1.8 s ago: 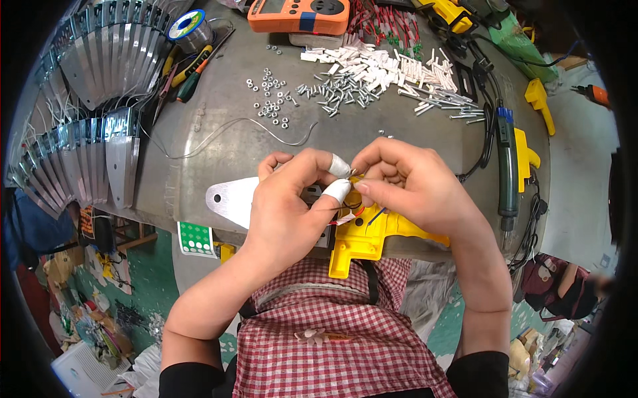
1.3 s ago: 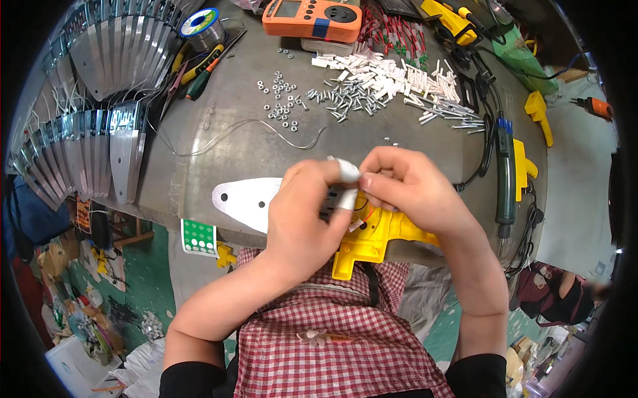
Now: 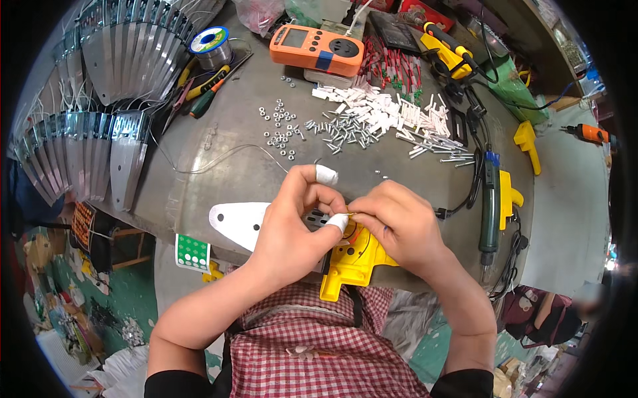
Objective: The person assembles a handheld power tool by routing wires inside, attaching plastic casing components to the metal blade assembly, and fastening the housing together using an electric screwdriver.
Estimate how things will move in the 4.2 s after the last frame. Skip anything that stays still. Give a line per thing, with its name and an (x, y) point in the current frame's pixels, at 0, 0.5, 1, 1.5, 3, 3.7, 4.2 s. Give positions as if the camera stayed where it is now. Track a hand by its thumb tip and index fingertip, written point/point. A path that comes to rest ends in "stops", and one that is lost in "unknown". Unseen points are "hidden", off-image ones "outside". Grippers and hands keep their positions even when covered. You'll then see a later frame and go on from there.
yellow tool housing with metal blade and wiring: (341, 249) (340, 247) (353, 246) (358, 248) (358, 248) (347, 246) (355, 244)
left hand: (341, 223)/(330, 178) (330, 228)/(325, 193) (316, 243)/(350, 220) (322, 253)/(346, 238) (348, 206)/(344, 189) (340, 221)/(336, 201) (342, 208)/(365, 200)
right hand: (356, 218)/(362, 205) (356, 216)/(356, 209) (377, 220)/(370, 211) (378, 225)/(369, 214) (378, 220)/(373, 210) (370, 218)/(374, 211) (366, 221)/(367, 211)

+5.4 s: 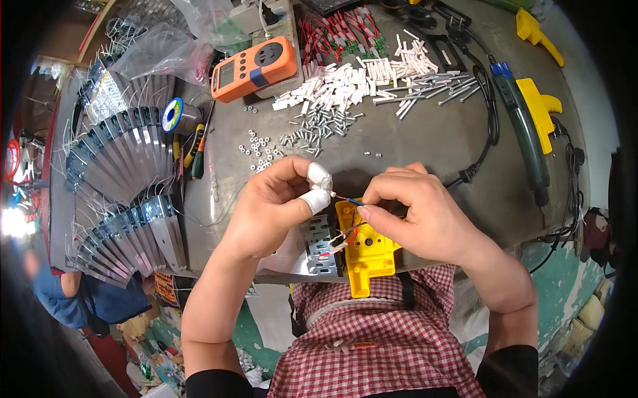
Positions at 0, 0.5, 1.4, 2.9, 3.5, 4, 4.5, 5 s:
short thin metal wire: hidden hidden hidden hidden hidden hidden (373, 355) (389, 314)
left hand: (323, 200)/(322, 179) (342, 210)/(348, 190) (337, 186)/(333, 177) (225, 86)/(217, 73) (264, 233)/(231, 208) (298, 354)/(304, 352) (304, 373)/(339, 365) (333, 329)/(366, 307)
right hand: (365, 215)/(377, 210) (370, 218)/(383, 212) (370, 208)/(386, 203) (385, 179)/(376, 174) (254, 159)/(264, 147) (338, 383)/(329, 365) (424, 354)/(385, 351) (433, 319)/(407, 309)

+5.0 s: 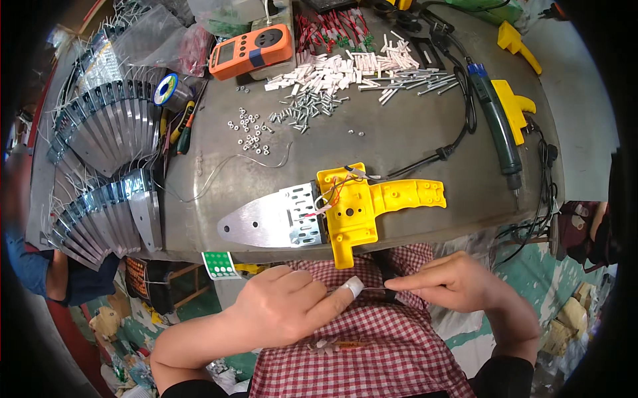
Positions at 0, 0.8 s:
short thin metal wire: (373, 289) (363, 226)
left hand: (317, 306)/(350, 281) (309, 263)/(294, 189)
right hand: (416, 295)/(390, 284) (399, 245)/(385, 228)

